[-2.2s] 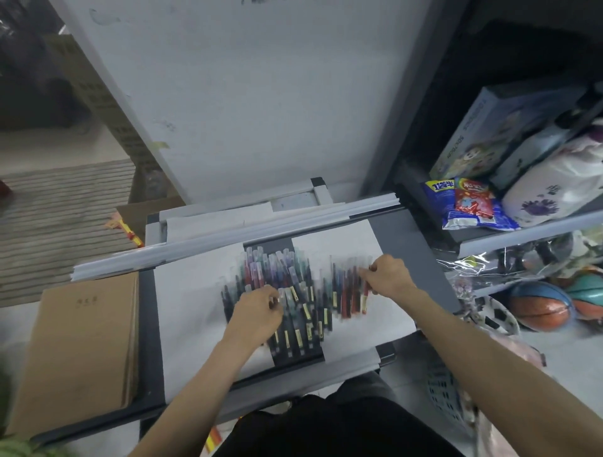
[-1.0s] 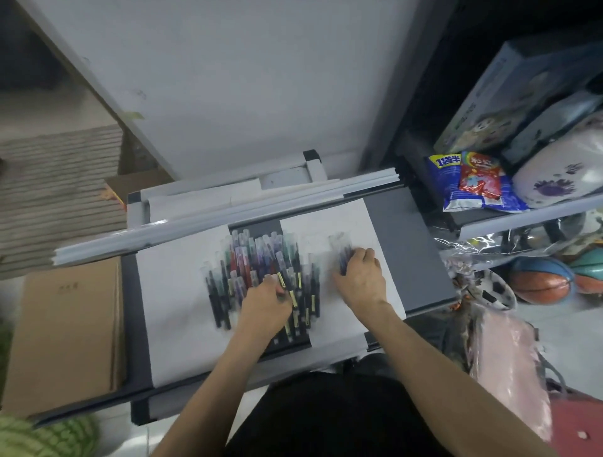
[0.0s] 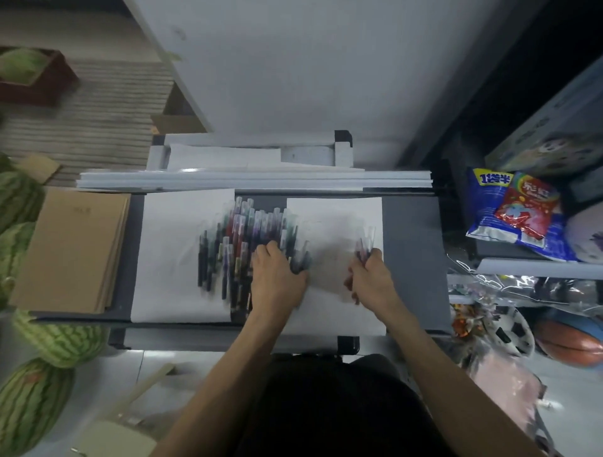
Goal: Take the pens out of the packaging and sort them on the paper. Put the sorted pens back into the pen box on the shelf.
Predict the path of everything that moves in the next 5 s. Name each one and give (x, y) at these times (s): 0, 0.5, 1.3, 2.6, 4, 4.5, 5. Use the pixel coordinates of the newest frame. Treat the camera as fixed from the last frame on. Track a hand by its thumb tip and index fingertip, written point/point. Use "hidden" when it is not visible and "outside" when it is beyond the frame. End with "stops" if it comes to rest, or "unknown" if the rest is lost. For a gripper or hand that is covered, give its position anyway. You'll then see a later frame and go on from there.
bunch of red and dark pens: (362, 264) (343, 277) (331, 262) (354, 250) (402, 234) (392, 235) (391, 230)
bunch of dark pens with yellow labels: (288, 266) (290, 263) (287, 250) (284, 229) (334, 237) (336, 235) (332, 232)
left hand: (306, 269)/(272, 243) (310, 278)/(280, 255) (300, 263)/(288, 275) (293, 250)/(295, 254) (347, 230)/(343, 234) (355, 225)/(350, 236) (354, 218)/(350, 237)
right hand: (356, 256)/(357, 261) (338, 263)/(338, 271) (325, 251)/(323, 252) (348, 241)/(342, 244) (377, 217)/(389, 248) (370, 219)/(383, 241) (373, 221)/(376, 244)

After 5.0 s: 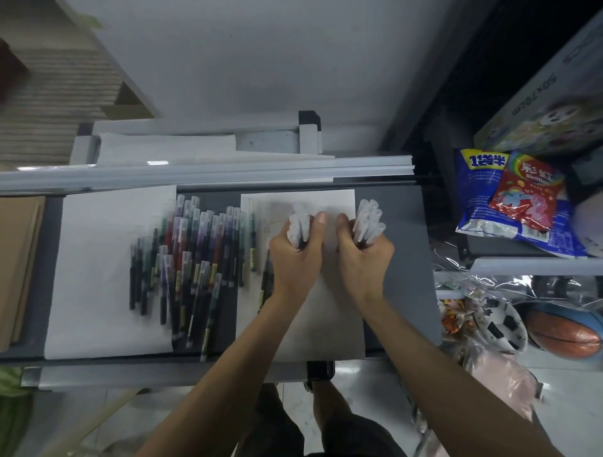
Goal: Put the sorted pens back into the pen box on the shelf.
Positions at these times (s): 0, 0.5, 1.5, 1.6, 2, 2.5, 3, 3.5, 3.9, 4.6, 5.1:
bunch of red and dark pens: (366, 229) (372, 204) hidden hidden hidden hidden hidden hidden hidden hidden outside
bunch of dark pens with yellow labels: (299, 233) (280, 199) hidden hidden hidden hidden hidden hidden hidden hidden outside
left hand: (318, 216)/(316, 239) (308, 201)/(299, 216) unknown
right hand: (343, 218)/(348, 247) (344, 202)/(360, 227) unknown

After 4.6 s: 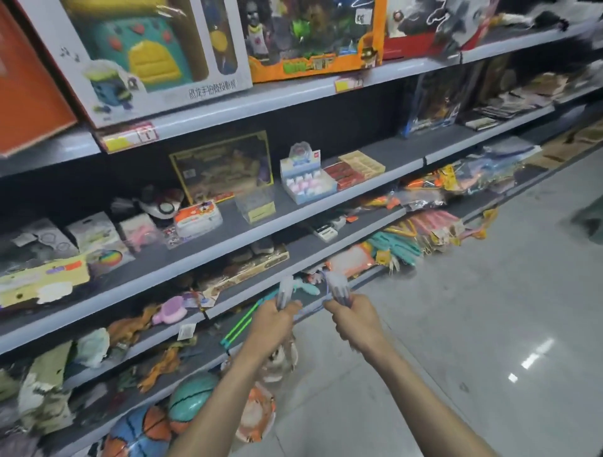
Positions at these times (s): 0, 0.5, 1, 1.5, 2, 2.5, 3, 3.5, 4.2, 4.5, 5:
bunch of red and dark pens: (340, 294) (301, 219) (297, 187) (274, 170) (270, 170) (265, 178) (264, 180) (262, 182) (263, 188) (263, 188) hidden
bunch of dark pens with yellow labels: (285, 300) (263, 238) (246, 203) (228, 189) (231, 182) (240, 187) (240, 189) (238, 188) (243, 193) (243, 193) hidden
left hand: (301, 300)/(294, 316) (273, 229)/(274, 237) (250, 196)/(253, 195) (231, 180)/(232, 183) (235, 168)/(238, 179) (243, 180)/(244, 183) (247, 184)/(243, 181) (240, 184)/(239, 180) (232, 204)/(232, 207) (234, 231)/(230, 236) (227, 357)/(217, 368)
right hand: (327, 303)/(338, 315) (288, 221)/(296, 228) (285, 182)/(288, 184) (263, 160)/(267, 169) (257, 165)/(259, 173) (255, 176)/(261, 181) (252, 177)/(257, 170) (256, 174)/(255, 172) (255, 188)/(253, 185) (250, 217)/(250, 218) (236, 322)/(235, 318)

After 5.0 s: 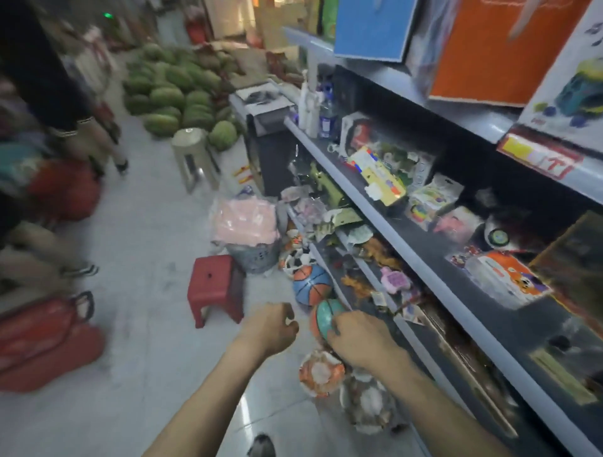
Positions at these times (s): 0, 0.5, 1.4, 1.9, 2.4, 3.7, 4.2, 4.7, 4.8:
left hand: (296, 319)/(294, 313) (140, 281)/(145, 285) (108, 189)/(112, 194) (85, 152)/(91, 157) (128, 123)/(133, 128) (217, 83)/(216, 84) (244, 81)/(246, 85) (257, 89)/(257, 89) (258, 89)/(258, 90)
right hand: (326, 326)/(337, 326) (166, 270)/(178, 269) (130, 184)/(139, 188) (111, 155)/(120, 159) (143, 127)/(150, 132) (223, 87)/(229, 92) (250, 86)/(250, 91) (253, 90)/(257, 99) (255, 90)/(258, 98)

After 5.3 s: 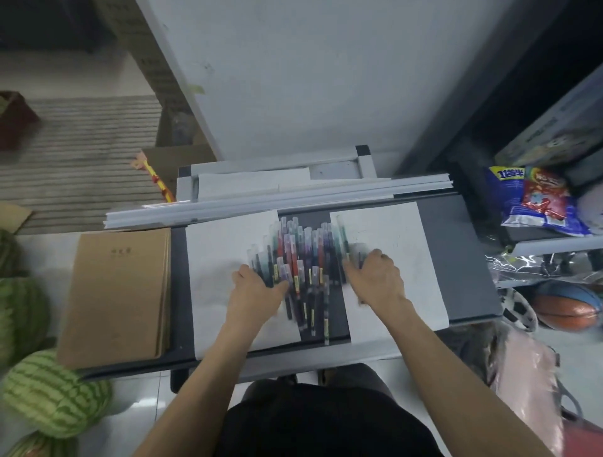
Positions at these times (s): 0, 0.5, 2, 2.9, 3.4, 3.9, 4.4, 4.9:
bunch of green and dark pens: (351, 253) (340, 251) (375, 216) (359, 238) (343, 239) (309, 282) (311, 271) (292, 266)
bunch of black and green pens: (263, 269) (265, 274) (265, 264) (261, 270) (262, 271) (262, 272) (257, 267) (246, 268)
left hand: (286, 280)/(249, 273) (331, 310)/(299, 279) (296, 278)/(277, 264) (291, 291)/(252, 276) (293, 289)/(253, 277) (292, 286)/(254, 274) (274, 286)/(248, 276) (241, 286)/(238, 280)
right hand: (346, 257)/(370, 264) (325, 254)/(353, 238) (365, 223)/(374, 218) (350, 233)/(360, 250) (334, 237)/(343, 254) (300, 294)/(312, 290) (301, 278)/(315, 279) (281, 272)/(293, 282)

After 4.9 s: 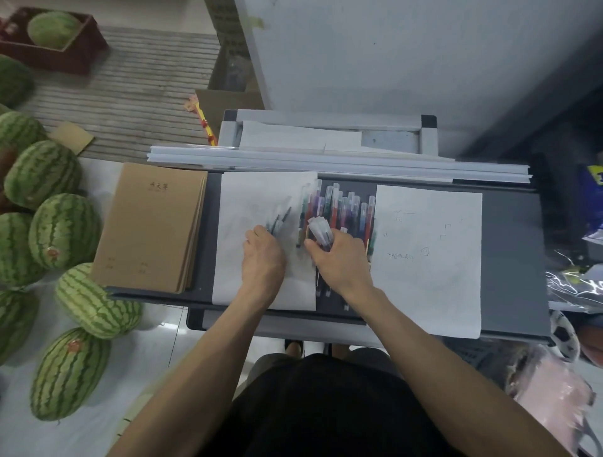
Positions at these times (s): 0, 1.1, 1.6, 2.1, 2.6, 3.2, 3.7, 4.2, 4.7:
bunch of green and dark pens: (321, 235) (300, 233) (306, 233) (285, 230) (278, 231) (290, 246) (297, 252) (299, 257) (300, 261)
bunch of black and green pens: (274, 227) (265, 230) (262, 227) (264, 252) (269, 234) (284, 246) (290, 253) (291, 259) (291, 263)
small bunch of red and blue pens: (367, 224) (367, 224) (367, 224) (367, 224) (367, 224) (367, 224) (364, 222) (372, 212) (378, 212)
left hand: (266, 244)/(265, 237) (277, 219)/(267, 223) (275, 216)/(266, 229) (262, 221)/(286, 229) (279, 226)/(297, 226) (305, 233)/(305, 247) (312, 243)/(312, 255) (314, 249)/(316, 253) (314, 254)/(314, 259)
right hand: (309, 238)/(319, 251) (282, 228)/(281, 219) (289, 224)/(290, 237) (272, 227)/(279, 226) (273, 237)/(279, 227) (350, 258)/(367, 254) (357, 251)/(378, 240) (377, 251)/(382, 240) (376, 231)/(383, 233)

